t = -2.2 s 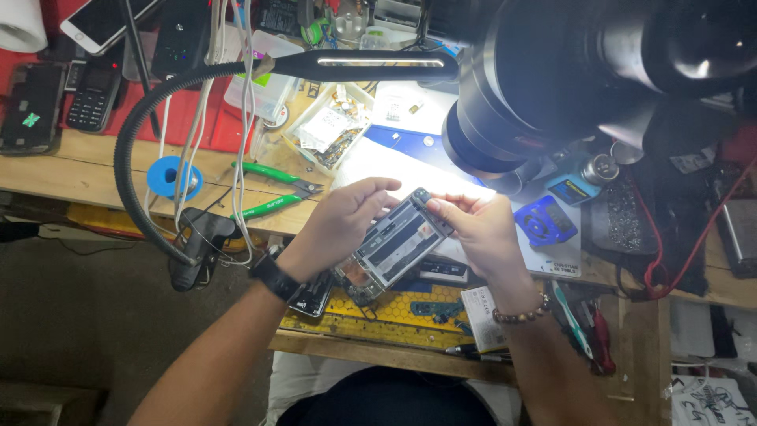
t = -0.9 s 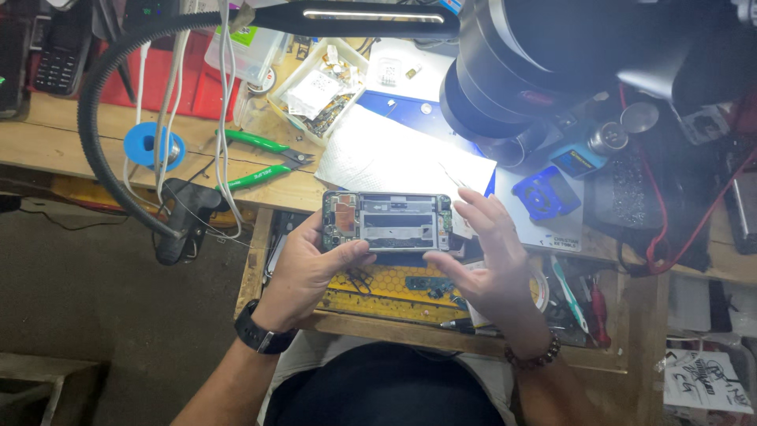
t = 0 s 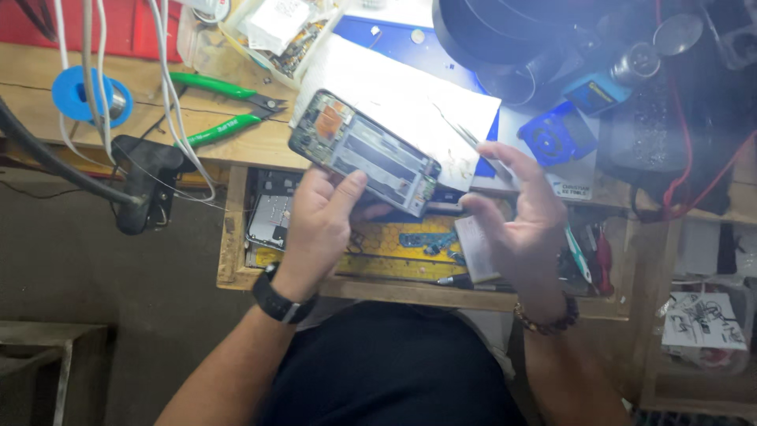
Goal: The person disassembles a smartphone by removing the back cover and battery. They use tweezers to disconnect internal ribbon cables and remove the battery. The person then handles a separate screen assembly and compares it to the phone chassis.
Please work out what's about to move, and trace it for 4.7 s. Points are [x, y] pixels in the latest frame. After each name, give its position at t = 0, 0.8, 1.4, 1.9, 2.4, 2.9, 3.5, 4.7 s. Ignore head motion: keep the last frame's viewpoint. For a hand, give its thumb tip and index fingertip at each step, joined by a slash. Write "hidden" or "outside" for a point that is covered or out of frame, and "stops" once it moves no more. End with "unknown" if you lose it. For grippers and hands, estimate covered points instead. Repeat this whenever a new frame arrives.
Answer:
opened smartphone chassis: [364, 151] [339, 112] [368, 129] [385, 148] [375, 148] [380, 154] stops
silver phone battery with yellow edges: [479, 248] [479, 248] [479, 248] [490, 239] [498, 232] [502, 236] [465, 207] [390, 167]
left hand: [358, 173]/[364, 154] [326, 129]/[336, 117] [347, 133]/[362, 125] [363, 149]/[380, 139] [369, 166]/[378, 132] [374, 171]/[380, 137] [369, 175]/[381, 143] [367, 174]/[379, 147]
right hand: [463, 198]/[494, 154] [423, 245]/[426, 236] [374, 273]/[377, 263] [440, 203]/[436, 182] [475, 221]/[492, 205] [499, 242]/[515, 222] [493, 207]/[473, 198] [414, 161]/[412, 145]

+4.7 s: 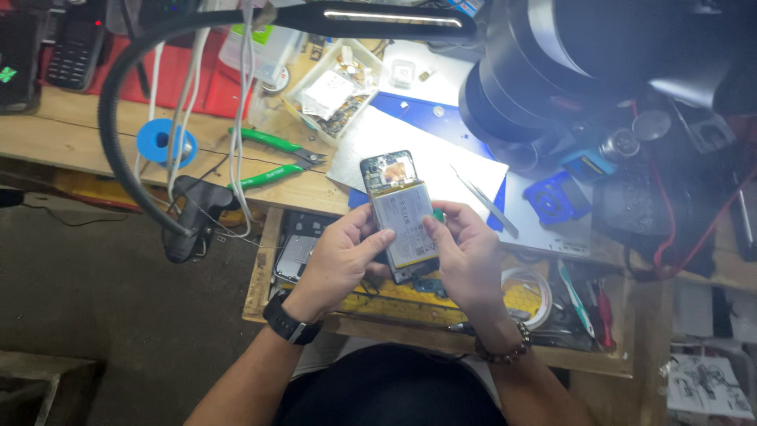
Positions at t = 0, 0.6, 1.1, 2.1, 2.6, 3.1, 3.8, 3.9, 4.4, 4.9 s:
opened smartphone chassis: [397, 211] [388, 210] [387, 198] stops
silver phone battery with yellow edges: [407, 225] [461, 218] stops
phone screen assembly with ribbon cable: hidden hidden hidden hidden hidden hidden [713, 361] [668, 381] [515, 313] [496, 288]
left hand: [388, 231]/[397, 208] [383, 223]/[392, 199] [382, 211]/[385, 196] [367, 210]/[351, 184] [356, 212]/[350, 191] [359, 213]/[349, 185] [359, 221]/[337, 212] [380, 241]/[369, 230] [455, 316]/[455, 276] [440, 321]/[442, 300]
right hand: [428, 220]/[425, 207] [480, 216]/[487, 212] [511, 319]/[532, 307] [691, 311]/[715, 290] unknown

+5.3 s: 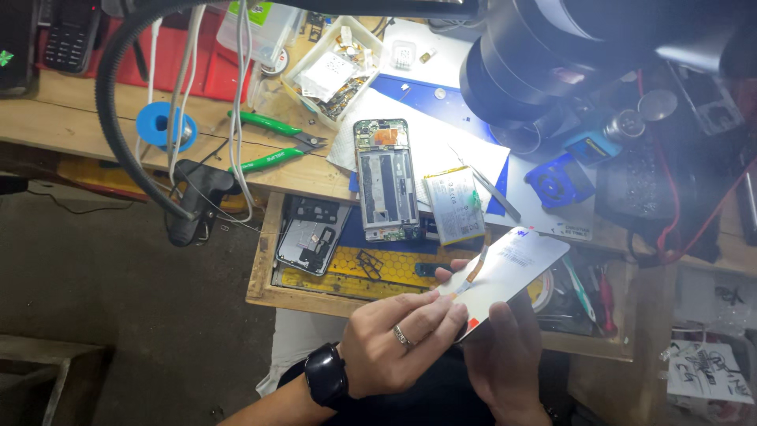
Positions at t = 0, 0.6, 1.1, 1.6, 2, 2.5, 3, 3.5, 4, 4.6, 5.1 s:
opened smartphone chassis: [386, 180] [386, 180] [386, 180] [375, 172] [360, 186] [352, 200] [355, 203] [356, 201] [378, 217] [377, 223] [375, 227]
phone screen assembly with ribbon cable: [499, 278] [512, 276] [514, 288] [508, 283] [536, 270] [569, 258] [566, 265] [536, 280] [505, 269] [528, 250] [501, 233]
left hand: [451, 323]/[462, 303] [383, 188]/[342, 140] [413, 180]/[365, 129] [395, 187]/[360, 122] [379, 200]/[349, 131] [353, 206]/[336, 138] [334, 215]/[342, 142] [340, 219]/[338, 142] [366, 243]/[361, 154] [366, 243]/[363, 164] [362, 240]/[359, 168]
right hand: [504, 304]/[485, 256] [493, 305]/[504, 257] [484, 316]/[510, 270] [477, 311]/[503, 270] [503, 296]/[527, 254] [531, 289]/[557, 241] [511, 299]/[559, 245] [484, 320]/[535, 253] [472, 315]/[502, 253] [494, 284]/[520, 228] [463, 272]/[503, 214]

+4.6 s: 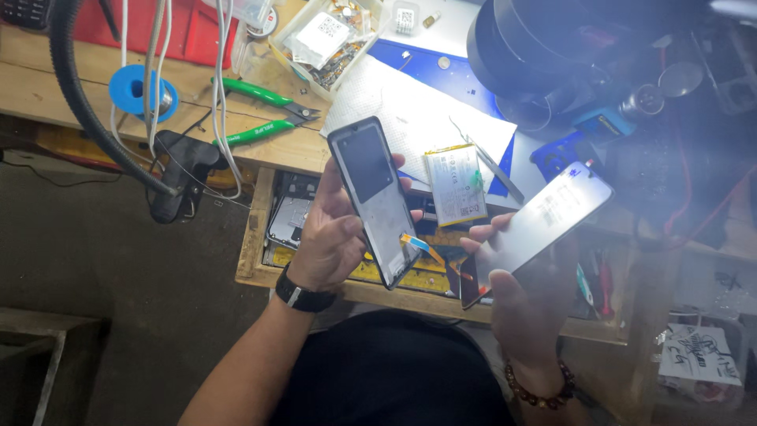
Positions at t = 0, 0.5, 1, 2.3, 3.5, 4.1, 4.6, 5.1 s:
opened smartphone chassis: [375, 202] [372, 206] [384, 214] [390, 208] [401, 225] [405, 222] [391, 227] [389, 245]
phone screen assembly with ribbon cable: [536, 234] [508, 216] [478, 211] [419, 229] [409, 230] [411, 226] [392, 224] [391, 237]
left hand: [363, 223]/[362, 137] [358, 219]/[358, 142] [369, 224]/[365, 147] [398, 249]/[392, 171] [401, 256]/[393, 174] [404, 254]/[388, 179] [363, 218]/[366, 158] [349, 224]/[396, 201]
right hand: [498, 269]/[528, 211] [465, 256]/[511, 196] [454, 255]/[487, 194] [407, 277]/[430, 213] [389, 300]/[416, 224] [403, 290]/[411, 225] [423, 270]/[443, 249] [421, 290]/[434, 272]

